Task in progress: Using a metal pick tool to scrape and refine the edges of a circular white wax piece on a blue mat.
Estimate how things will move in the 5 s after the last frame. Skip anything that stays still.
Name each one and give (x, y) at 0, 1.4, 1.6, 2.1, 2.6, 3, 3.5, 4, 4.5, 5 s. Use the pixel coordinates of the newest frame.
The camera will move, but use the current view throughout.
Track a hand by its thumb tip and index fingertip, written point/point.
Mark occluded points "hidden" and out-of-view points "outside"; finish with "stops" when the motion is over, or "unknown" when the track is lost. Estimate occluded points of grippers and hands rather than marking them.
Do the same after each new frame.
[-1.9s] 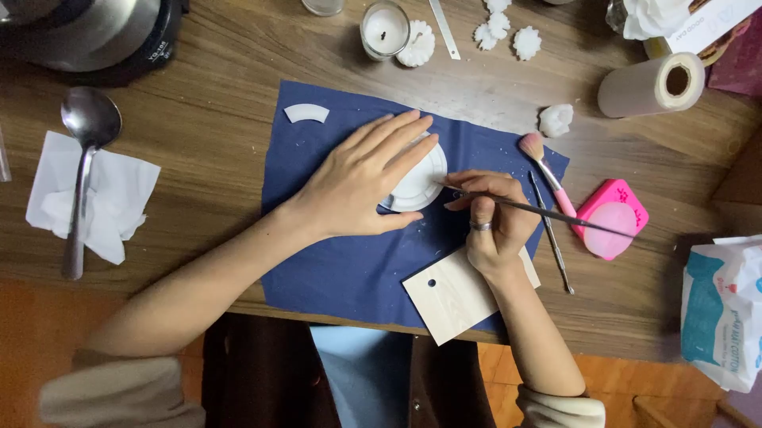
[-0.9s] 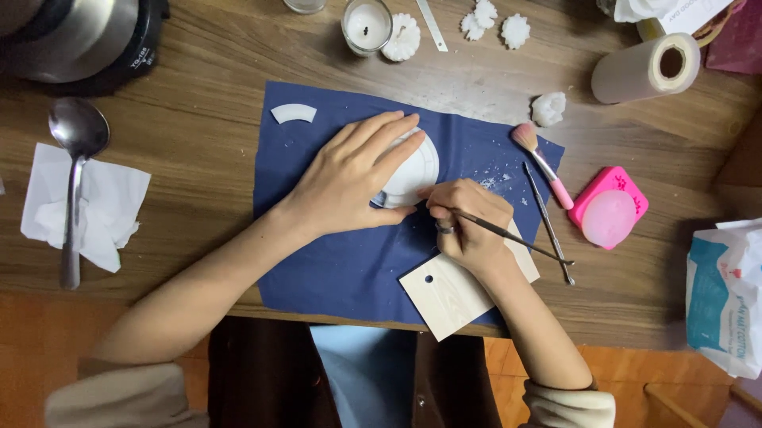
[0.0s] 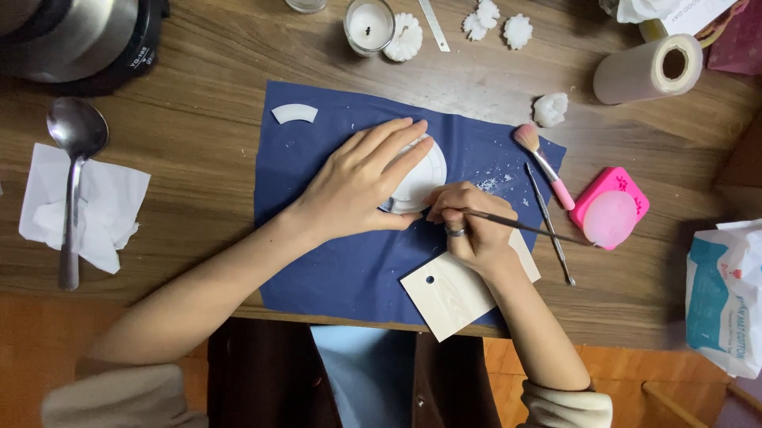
long metal pick tool: (512, 224) (525, 232) (505, 248) (506, 242) (535, 233) (498, 253) (486, 238) (497, 255) (534, 237) (507, 239)
right hand: (447, 212)/(435, 213) (447, 213)/(437, 209) (434, 219)/(430, 217) (430, 217)/(430, 216) (451, 221)/(446, 218) (425, 225)/(427, 218) (430, 227)/(440, 224) (426, 225)/(428, 219) (448, 223)/(441, 218) (434, 219)/(431, 215)

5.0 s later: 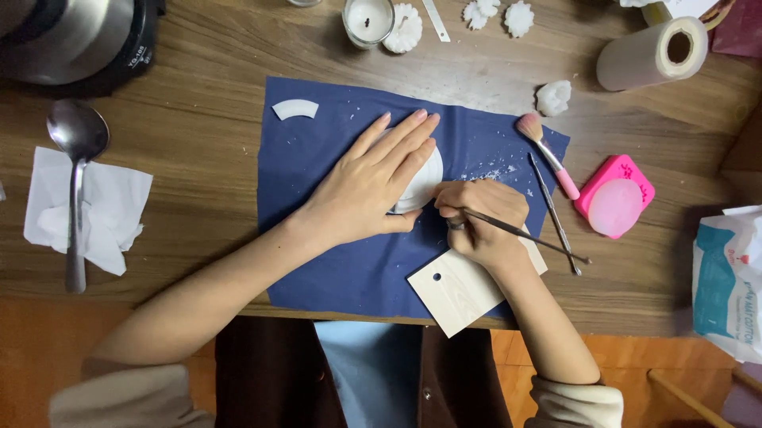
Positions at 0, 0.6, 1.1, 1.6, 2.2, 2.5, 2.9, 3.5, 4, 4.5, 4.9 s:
long metal pick tool: (512, 229) (515, 233) (485, 198) (520, 227) (522, 204) (564, 216) (575, 192) (534, 221) (523, 229) stops
left hand: (414, 209)/(436, 141) (413, 209)/(435, 141) (416, 207)/(435, 140) (414, 207)/(433, 141) (418, 212)/(438, 146) (416, 200)/(430, 134) (422, 224)/(425, 136) (407, 228)/(449, 160) (397, 232)/(439, 154) (407, 231)/(436, 157) (408, 230)/(433, 158)
right hand: (438, 211)/(435, 208) (441, 212)/(434, 206) (454, 205)/(456, 217) (442, 210)/(436, 203) (445, 207)/(440, 207) (470, 216)/(454, 211) (473, 187)/(468, 183) (445, 200)/(441, 194) (446, 198)/(444, 193) (446, 198)/(447, 199) (446, 201)/(443, 206)

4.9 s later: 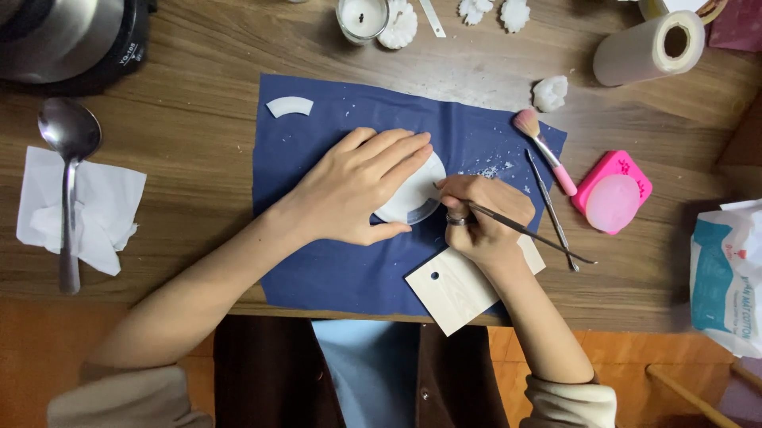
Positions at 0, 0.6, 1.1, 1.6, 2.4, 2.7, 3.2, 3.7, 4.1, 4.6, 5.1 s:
long metal pick tool: (516, 226) (533, 209) (514, 231) (520, 220) (528, 213) (519, 222) (522, 215) (517, 219) (521, 218) (542, 204) (525, 214)
right hand: (442, 197)/(440, 202) (454, 185)/(445, 184) (441, 192)/(438, 189) (444, 195)/(440, 196) (444, 184)/(440, 179) (444, 187)/(441, 182) (443, 191)/(440, 192) (442, 181)/(437, 181) (444, 187)/(441, 189) (458, 183)/(446, 182) (443, 189)/(439, 190)

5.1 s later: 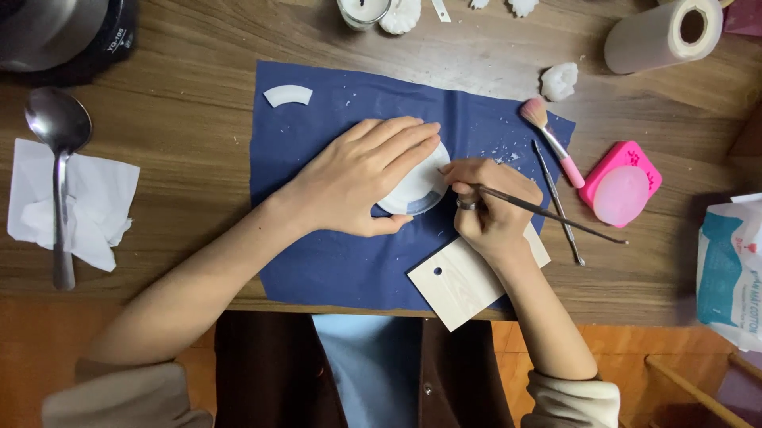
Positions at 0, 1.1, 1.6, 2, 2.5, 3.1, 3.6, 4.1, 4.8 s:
long metal pick tool: (533, 208) (536, 204) (533, 210) (527, 212) (552, 173) (532, 206) (525, 208) stops
right hand: (448, 182)/(444, 183) (454, 173)/(443, 169) (450, 180)/(444, 179) (447, 186)/(443, 190) (458, 197)/(444, 192) (452, 175)/(445, 174) (443, 186)/(441, 189) (445, 190)/(441, 192) (446, 195)/(442, 194)

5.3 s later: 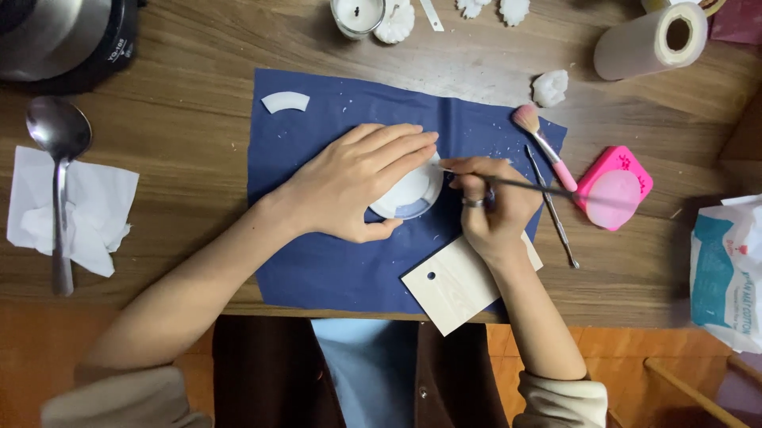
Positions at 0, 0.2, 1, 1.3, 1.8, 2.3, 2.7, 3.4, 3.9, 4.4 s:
long metal pick tool: (557, 193) (527, 207) (519, 221) (515, 218) (512, 221) (510, 227) (507, 230) (506, 235) (503, 200) (531, 160)
circular white wax piece: (402, 178) (402, 179) (403, 180) (403, 180) (403, 180) (403, 181) (404, 181) (403, 181) (402, 189) (435, 194)
left hand: (398, 220)/(433, 154) (396, 219)/(432, 154) (395, 220)/(432, 153) (396, 220)/(432, 153) (395, 221)/(433, 154) (397, 222)/(433, 155) (398, 223)/(433, 154) (401, 224)/(434, 152) (393, 235)/(435, 155) (437, 277)/(467, 180)
right hand: (464, 175)/(455, 168) (445, 176)/(440, 170) (439, 188)/(437, 195) (438, 192)/(433, 195) (436, 194)/(432, 197) (436, 197)/(432, 200) (436, 198)/(432, 200) (437, 200)/(431, 202) (440, 197)/(434, 197) (470, 167)/(459, 167)

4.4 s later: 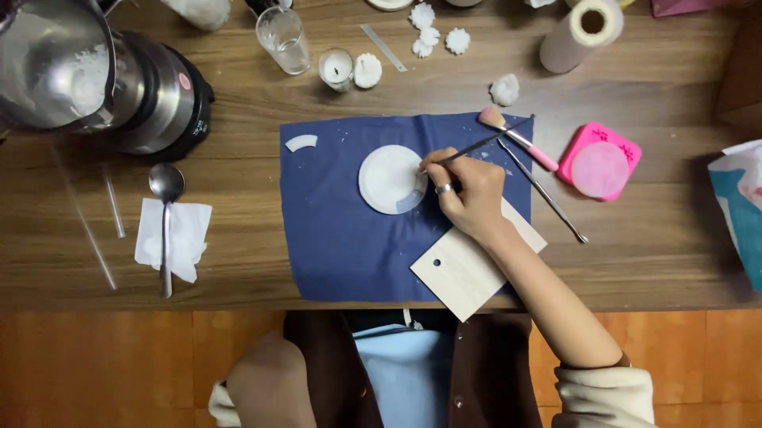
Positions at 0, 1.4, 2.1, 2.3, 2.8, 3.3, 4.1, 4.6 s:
long metal pick tool: (476, 145) (466, 186) (467, 200) (470, 198) (476, 197) (487, 167) (468, 197) (451, 182)
left hand: (411, 249)/(414, 164) (390, 213)/(402, 154) (401, 210)/(402, 150) (401, 211)/(402, 149) (400, 210)/(401, 150) (393, 203)/(396, 148) stops
right hand: (427, 160)/(423, 164) (410, 171)/(412, 170) (411, 170)/(418, 181) (413, 172)/(418, 180) (416, 175)/(422, 185) (425, 162)/(423, 162) (408, 175)/(416, 181) (411, 175)/(417, 183)

